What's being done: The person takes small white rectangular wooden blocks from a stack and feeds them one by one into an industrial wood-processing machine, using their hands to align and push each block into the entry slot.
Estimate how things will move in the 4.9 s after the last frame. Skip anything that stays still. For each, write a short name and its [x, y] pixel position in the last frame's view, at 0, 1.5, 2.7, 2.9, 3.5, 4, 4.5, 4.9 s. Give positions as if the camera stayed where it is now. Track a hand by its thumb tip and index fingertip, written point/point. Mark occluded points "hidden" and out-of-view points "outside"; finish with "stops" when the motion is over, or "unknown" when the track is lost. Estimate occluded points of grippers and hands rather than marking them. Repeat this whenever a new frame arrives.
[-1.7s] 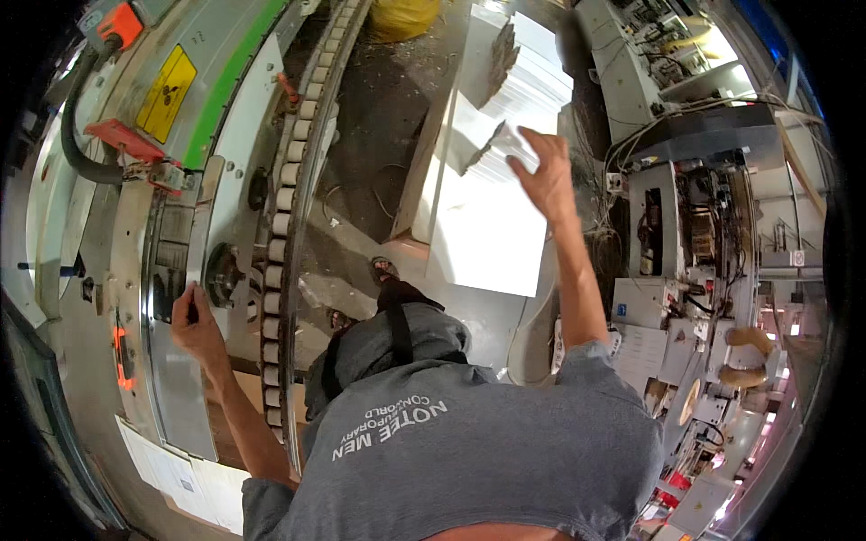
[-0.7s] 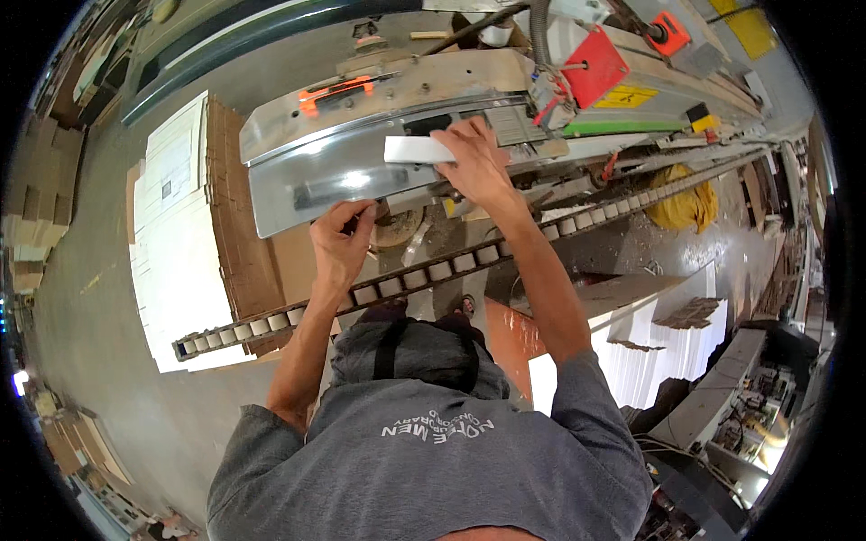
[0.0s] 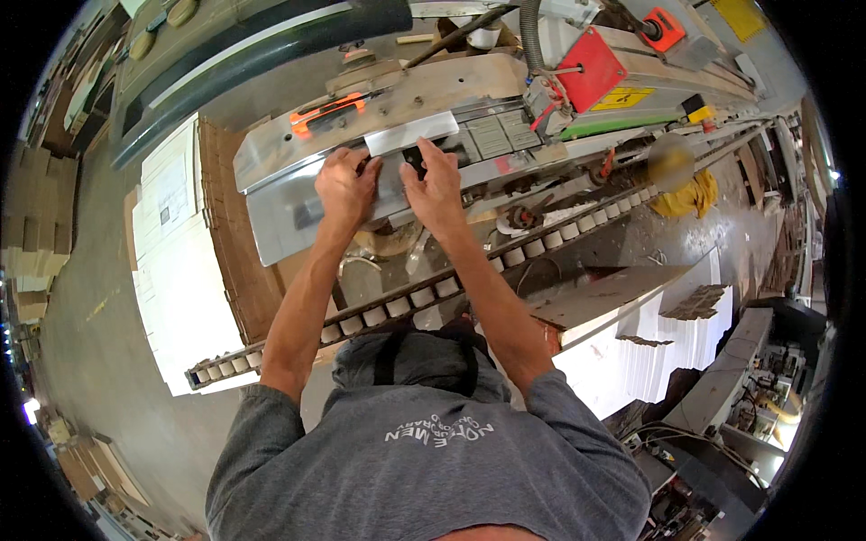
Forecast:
small white wooden block: hidden [667, 350] [416, 140] [415, 136] [438, 124] [493, 110] hidden hidden
left hand: [377, 160]/[365, 154] [431, 157]/[430, 149] [361, 213]/[355, 207] [369, 180]/[360, 173] [399, 149]/[390, 145] [478, 127]/[466, 130] [475, 131]/[469, 120] [451, 168]/[452, 162]
right hand: [404, 168]/[420, 140] [651, 342]/[669, 333] [431, 152]/[433, 125] [424, 174]/[429, 152] [428, 155]/[445, 130] [487, 141]/[503, 117] [598, 293]/[614, 273] [649, 373]/[671, 363]

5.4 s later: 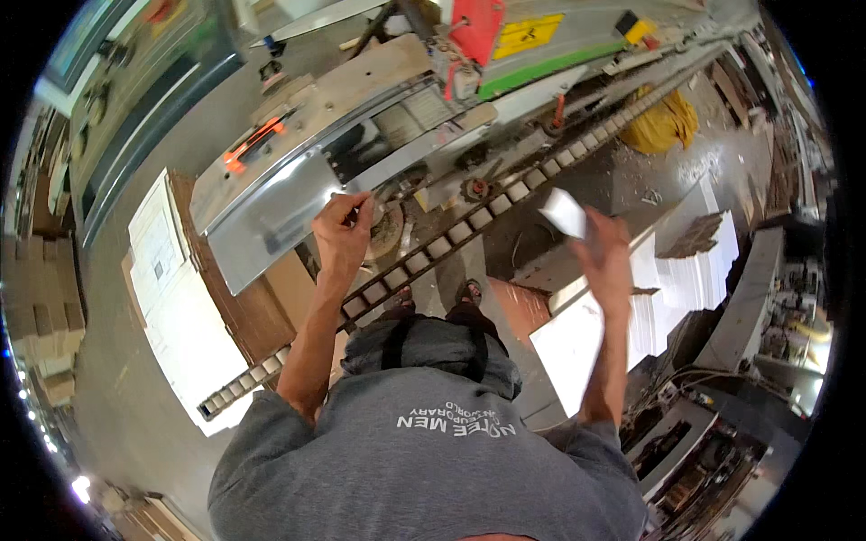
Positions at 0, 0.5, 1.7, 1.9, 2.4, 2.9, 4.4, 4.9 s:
small white wooden block: [570, 219] [331, 149] [402, 98] [415, 91] hidden hidden hidden hidden
small white wooden block: hidden hidden hidden hidden hidden [654, 308] [335, 140] [380, 110]
left hand: [368, 201]/[365, 197] [289, 230]/[283, 225] [376, 126]/[367, 129] [407, 109]/[395, 116] [367, 130]/[363, 125] [387, 178]/[385, 173] [308, 172]/[297, 170] [352, 139]/[345, 145]
right hand: [577, 243]/[587, 212] [348, 160]/[339, 134] [402, 124]/[414, 98] [422, 128]/[431, 99] [582, 261]/[595, 241] [650, 321]/[662, 309] [336, 169]/[351, 141] [379, 136]/[391, 109]

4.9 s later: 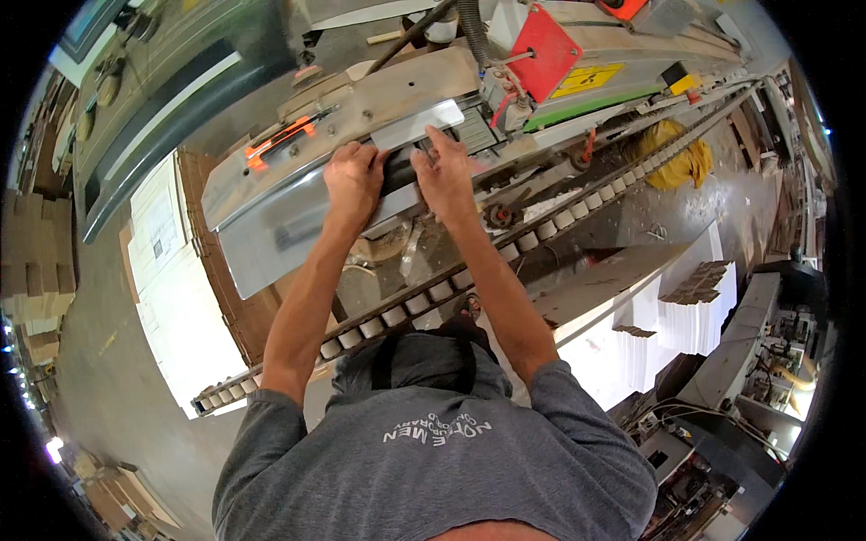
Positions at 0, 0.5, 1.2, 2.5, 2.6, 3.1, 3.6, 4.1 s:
small white wooden block: [418, 126] [466, 106] hidden hidden hidden hidden hidden hidden
small white wooden block: hidden hidden [648, 348] [365, 150] [366, 151] [410, 130] [460, 108] hidden
left hand: [385, 152]/[376, 156] [458, 120]/[449, 121] [402, 169]/[399, 163] [333, 186]/[321, 179] [335, 184]/[323, 176] [378, 157]/[368, 158] [454, 123]/[441, 126] [392, 181]/[394, 173]
right hand: [414, 153]/[430, 126] [466, 174]/[475, 149] [639, 358]/[661, 345] [365, 186]/[379, 160] [364, 185]/[380, 158] [402, 161]/[419, 133] [462, 163]/[476, 138] [623, 341]/[647, 329]

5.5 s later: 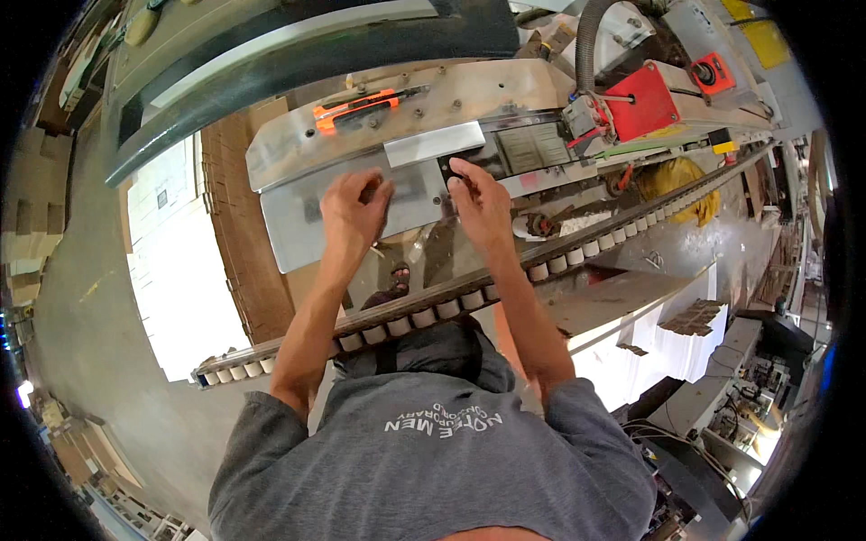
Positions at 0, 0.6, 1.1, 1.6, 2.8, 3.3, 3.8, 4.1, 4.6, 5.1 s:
small white wooden block: [434, 143] [473, 132] [531, 120] hidden hidden hidden hidden hidden hidden hidden
small white wooden block: hidden hidden hidden hidden [501, 192] [456, 148] [461, 132] [504, 127] [536, 115] hidden
left hand: [386, 183]/[376, 173] [435, 155]/[427, 152] [510, 135]/[504, 131] [482, 153]/[480, 142] [418, 232]/[413, 226] [404, 191]/[393, 180] [418, 156]/[408, 154] [459, 146]/[449, 143] [528, 128]/[516, 121] [494, 171]/[491, 166]
right hand: [449, 182]/[455, 163] [466, 163]/[484, 137] [523, 155]/[541, 131] [613, 318]/[631, 305] [524, 213]/[528, 190] [460, 187]/[468, 163] [446, 165]/[465, 141] [482, 152]/[503, 131] [521, 192]/[530, 166] [633, 354]/[655, 345]

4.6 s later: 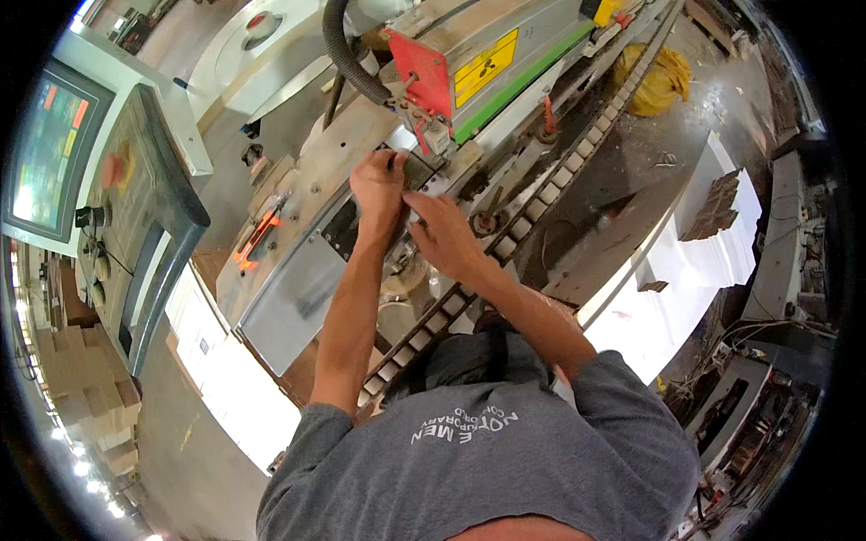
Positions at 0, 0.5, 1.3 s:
small white wooden block: hidden [668, 295] [546, 239]
left hand: [403, 155]/[392, 156] [379, 222]/[378, 217] [398, 285]/[394, 278]
right hand: [415, 223]/[410, 195] [654, 299]/[676, 276] [563, 263]/[562, 231]

